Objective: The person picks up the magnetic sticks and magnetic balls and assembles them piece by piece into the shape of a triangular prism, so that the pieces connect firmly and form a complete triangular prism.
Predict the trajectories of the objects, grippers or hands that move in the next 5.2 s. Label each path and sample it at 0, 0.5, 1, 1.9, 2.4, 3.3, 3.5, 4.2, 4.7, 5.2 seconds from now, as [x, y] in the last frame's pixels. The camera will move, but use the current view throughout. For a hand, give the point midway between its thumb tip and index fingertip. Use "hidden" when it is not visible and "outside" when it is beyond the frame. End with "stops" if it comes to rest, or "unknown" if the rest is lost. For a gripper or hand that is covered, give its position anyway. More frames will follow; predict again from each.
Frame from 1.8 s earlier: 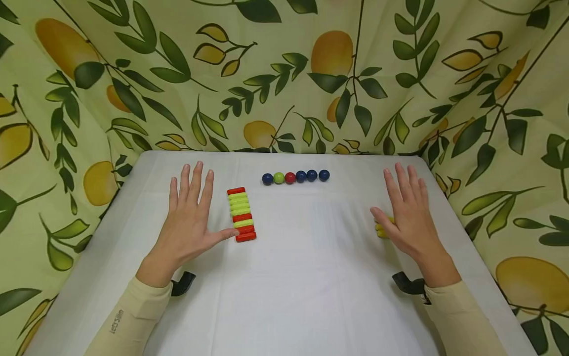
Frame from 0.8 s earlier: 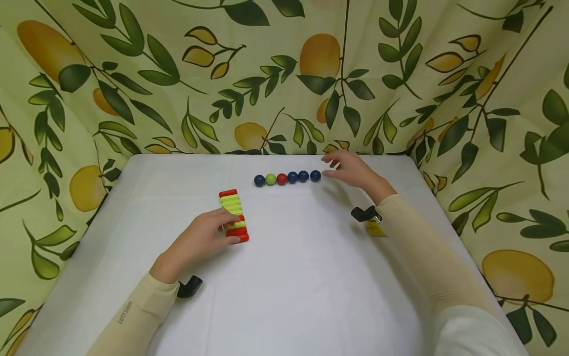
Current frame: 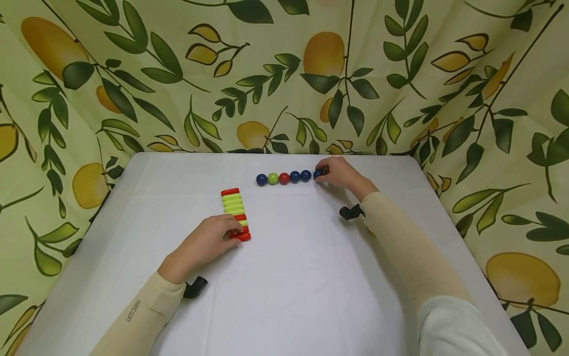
dark blue magnetic ball: [319, 175] [320, 175] [310, 201] stops
red magnetic stick: [242, 237] [241, 237] [242, 237] [257, 223] [279, 199] [296, 205] stops
left hand: [243, 241] [242, 241] [242, 242] [262, 226] [283, 201] [300, 206] [300, 206] [299, 205] [278, 172] [266, 172]
right hand: [319, 175] [322, 177] [313, 203] stops

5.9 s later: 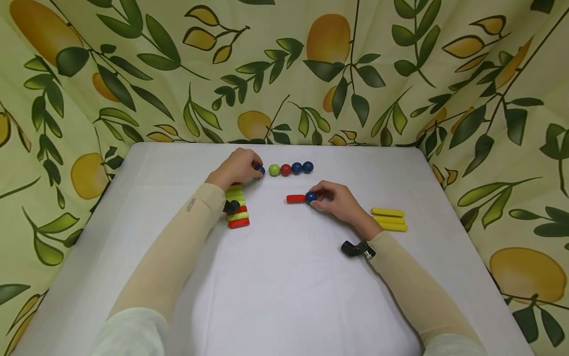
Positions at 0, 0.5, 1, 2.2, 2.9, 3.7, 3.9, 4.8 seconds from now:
dark blue magnetic ball: [260, 171] [267, 165] [274, 189] [281, 192] [282, 191] [282, 190] [282, 191] [286, 184]
red magnetic stick: [239, 223] [239, 223] [239, 223] [239, 223] [239, 223] [247, 229] [250, 232] [282, 195]
left hand: [264, 169] [270, 166] [277, 189] [275, 186] [239, 218] [244, 236] [249, 237] [286, 198]

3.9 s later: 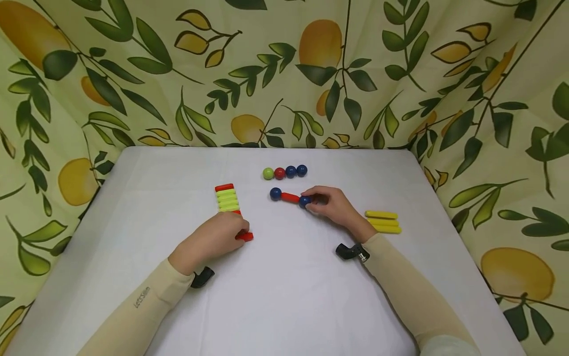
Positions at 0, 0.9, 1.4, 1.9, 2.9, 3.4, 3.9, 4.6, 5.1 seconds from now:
dark blue magnetic ball: [276, 194] [280, 187] [279, 185] [280, 185] [282, 185] stops
red magnetic stick: [244, 236] [276, 198] [287, 206] stops
left hand: [243, 241] [280, 202] [292, 210] [295, 210] [295, 209] [284, 191] [270, 159] [271, 171] [269, 169]

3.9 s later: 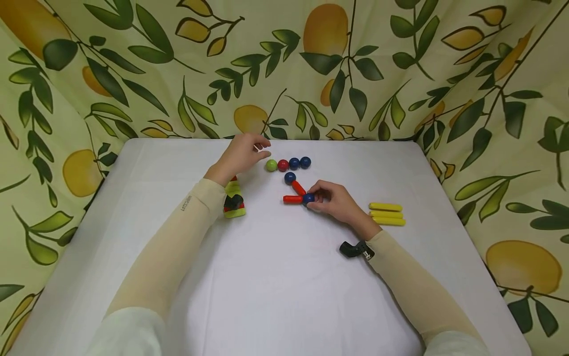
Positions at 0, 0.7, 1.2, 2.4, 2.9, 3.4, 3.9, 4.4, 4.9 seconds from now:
lime green magnetic ball: [271, 165] [272, 165] [268, 160] [276, 195] [277, 201] [278, 206] stops
lime green magnetic stick: [235, 214] [235, 214] [235, 214] [235, 214] [235, 214] [235, 214] [235, 214] [238, 217] [243, 223]
left hand: [273, 151] [275, 164] [272, 162] [281, 195] [283, 202] [260, 191] [240, 211] [236, 220] [240, 230]

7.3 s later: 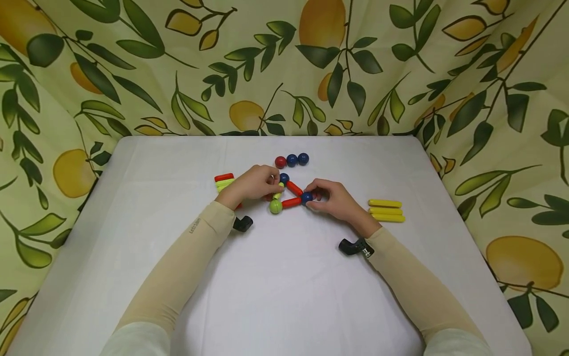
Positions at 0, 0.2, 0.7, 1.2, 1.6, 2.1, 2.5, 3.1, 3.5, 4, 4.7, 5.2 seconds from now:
dark blue magnetic ball: [308, 198] [307, 198] [307, 198] [304, 202] [305, 210] stops
red magnetic stick: [224, 177] [224, 177] [224, 177] [224, 177] [225, 176] [225, 175] [236, 166] [282, 168] [285, 175] stops
left hand: [282, 190] [283, 191] [280, 193] [235, 170] [225, 174] [223, 174] [235, 166] [284, 169] [289, 177] [266, 176] [233, 210] [233, 217]
right hand: [308, 199] [308, 199] [307, 199] [306, 204] [307, 211] stops

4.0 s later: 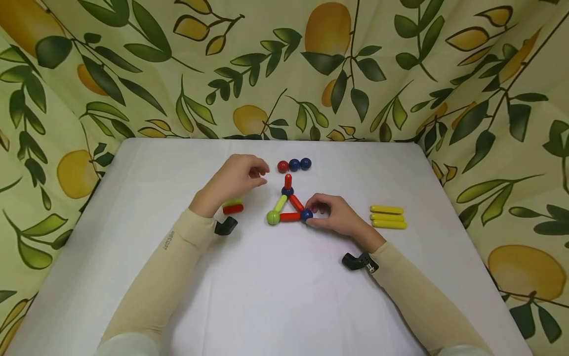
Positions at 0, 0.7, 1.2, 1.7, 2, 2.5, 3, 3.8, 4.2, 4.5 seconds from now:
red magnetic stick: [233, 209] [234, 209] [235, 216] [254, 199] [264, 198] [270, 205] stops
left hand: [269, 180] [236, 213] [236, 220] [257, 204] [267, 202] [274, 208] [276, 210] [232, 186] [232, 203] [232, 210]

